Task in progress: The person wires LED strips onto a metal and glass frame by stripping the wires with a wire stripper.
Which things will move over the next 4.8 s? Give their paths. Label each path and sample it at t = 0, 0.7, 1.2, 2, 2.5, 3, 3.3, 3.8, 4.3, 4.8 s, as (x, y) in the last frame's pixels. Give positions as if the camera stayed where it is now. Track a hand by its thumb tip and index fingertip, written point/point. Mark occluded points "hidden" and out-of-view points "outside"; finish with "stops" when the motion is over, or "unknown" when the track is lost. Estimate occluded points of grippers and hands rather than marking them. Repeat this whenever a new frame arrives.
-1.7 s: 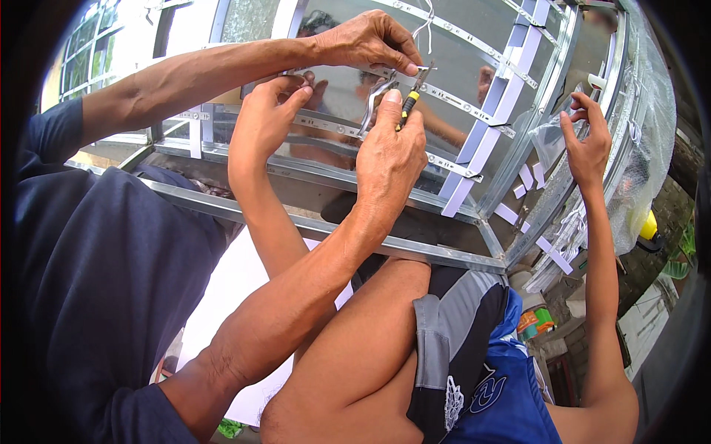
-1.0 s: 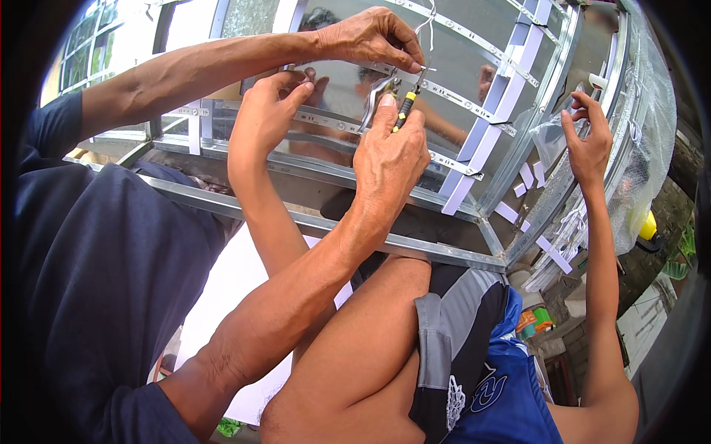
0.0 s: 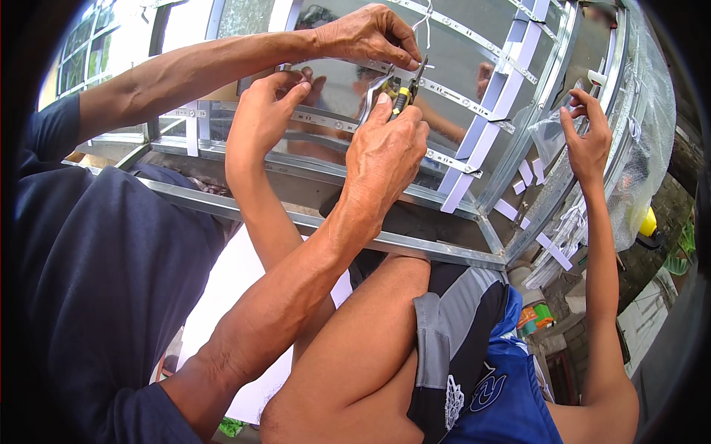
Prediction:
yellow-handled wire stripper: (405, 93) (405, 93) (405, 93) (405, 93) (405, 93) (405, 93) (405, 93) (357, 81) (354, 74) (483, 116)
short white wire lead: (371, 90) (371, 90) (371, 90) (371, 90) (371, 90) (400, 70) (406, 67) (419, 63) (414, 60) (374, 85)
left hand: (402, 131)/(384, 124) (404, 120)/(388, 118) (383, 90)/(379, 90) (404, 131)/(390, 119) (395, 126)/(387, 109) (386, 124)/(383, 94) (376, 121)/(378, 79) (325, 124)/(338, 68) (404, 89)/(389, 81) (411, 65)/(412, 65)
right hand: (566, 110)/(571, 92) (568, 109)/(570, 93) (566, 107)/(569, 93) (554, 105)/(556, 92) (438, 52)/(439, 45) (602, 148)/(611, 145) (430, 158)/(401, 110) (291, 123)/(320, 80) (332, 91)/(339, 78) (485, 143)/(434, 122)

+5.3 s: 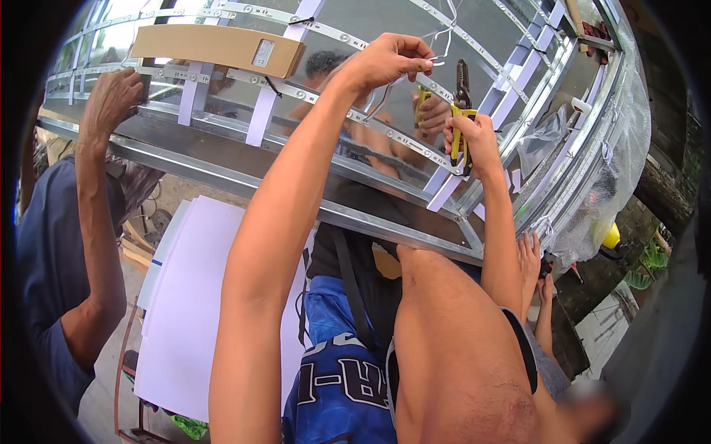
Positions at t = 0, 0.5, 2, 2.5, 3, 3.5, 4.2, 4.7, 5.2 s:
yellow-handled wire stripper: (462, 114) (447, 117) (444, 116) (443, 116) (440, 115) (433, 116) (422, 115) (427, 114) (531, 163)
right hand: (449, 119)/(445, 127) (437, 122)/(429, 131) (434, 122)/(428, 133) (432, 122)/(427, 131) (429, 123)/(423, 134) (422, 120)/(423, 125) (413, 123)/(408, 132) (421, 121)/(411, 129) (519, 158)/(518, 159)

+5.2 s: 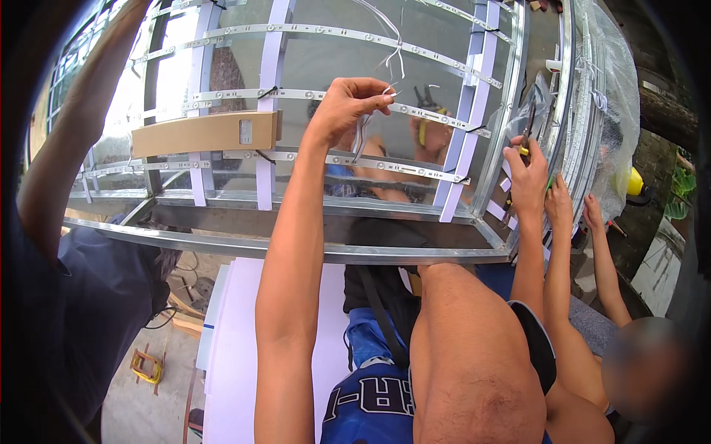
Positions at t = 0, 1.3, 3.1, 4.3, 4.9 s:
left hand: (392, 99)/(393, 96) (377, 110)/(384, 102) (384, 94)/(383, 91) (382, 90)/(380, 86) (378, 88)/(376, 84)
right hand: (509, 146)/(510, 146) (575, 151)/(578, 147) (394, 108)/(396, 106) (386, 91)/(384, 89) (386, 85)/(386, 90)

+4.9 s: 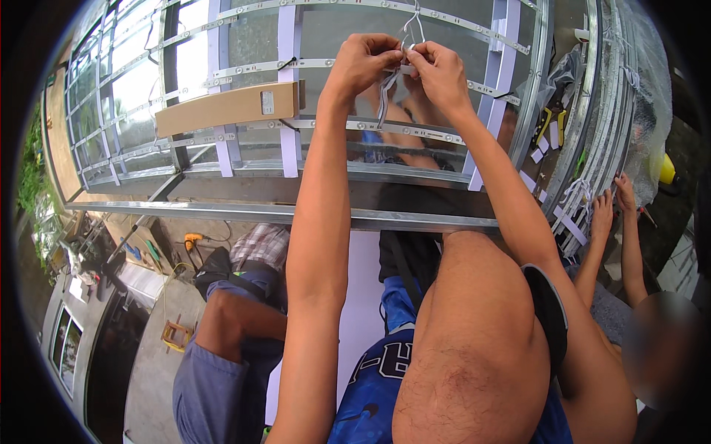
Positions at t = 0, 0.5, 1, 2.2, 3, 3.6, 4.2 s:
yellow-handled wire stripper: (554, 112) (554, 112) (554, 112) (595, 138) (487, 92) (477, 44) (476, 39)
left hand: (400, 54)/(398, 50) (402, 54)/(401, 49) (403, 55)/(402, 49) (398, 55)/(399, 53) (400, 45)/(399, 48) (404, 32)/(404, 24) (427, 11)/(429, 10)
right hand: (409, 50)/(409, 56) (414, 53)/(411, 57) (605, 110)/(604, 106) (585, 140)/(582, 137) (487, 122)/(459, 94) (468, 58)/(474, 46) (469, 51)/(482, 26)

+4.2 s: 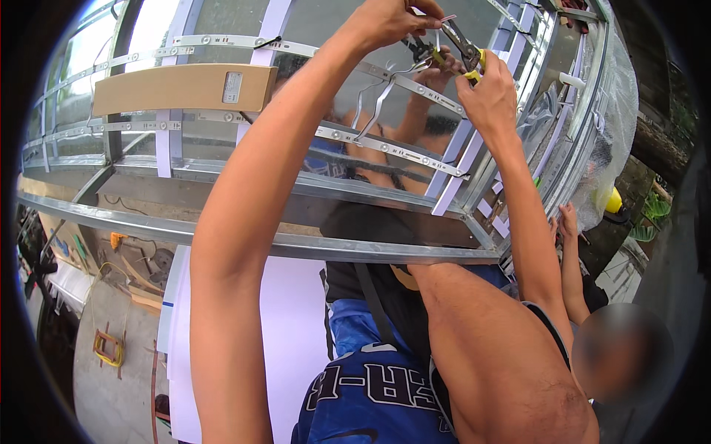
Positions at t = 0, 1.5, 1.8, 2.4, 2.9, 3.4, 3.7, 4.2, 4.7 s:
yellow-handled wire stripper: (475, 64) (473, 60) (471, 61) (469, 63) (464, 60) (455, 61) stops
twisted white wire lead: (438, 26) (427, 35) (430, 36) (432, 38) (437, 36) hidden hidden hidden hidden
right hand: (462, 74)/(482, 52) (458, 66)/(478, 58) (460, 61)/(478, 61) (453, 59)/(473, 68) (442, 54)/(455, 68) (432, 55)/(433, 71) (433, 55)/(431, 69) stops

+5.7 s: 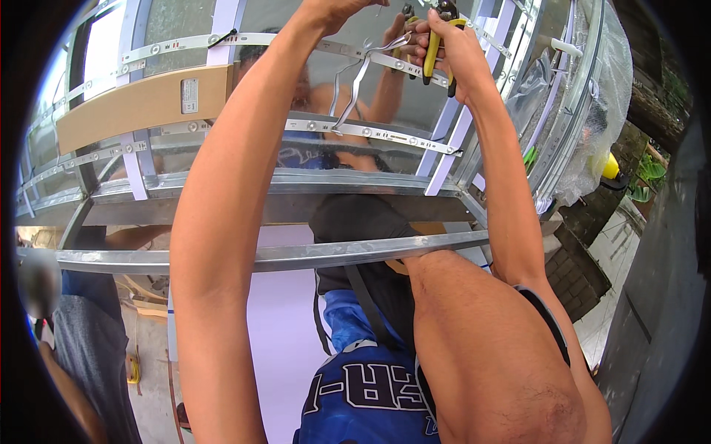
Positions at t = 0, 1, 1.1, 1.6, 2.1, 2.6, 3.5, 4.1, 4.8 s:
yellow-handled wire stripper: (448, 23) (438, 22) (439, 22) (438, 24) (448, 23) (480, 33) (453, 31) (450, 31) (443, 34)
right hand: (420, 18)/(415, 35) (421, 25)/(440, 29) (424, 25)/(444, 30) (419, 21)/(428, 32) (420, 17)/(417, 36) (450, 35)/(468, 25) (433, 38)/(462, 30) (432, 36)/(457, 34) (425, 24)/(432, 42)

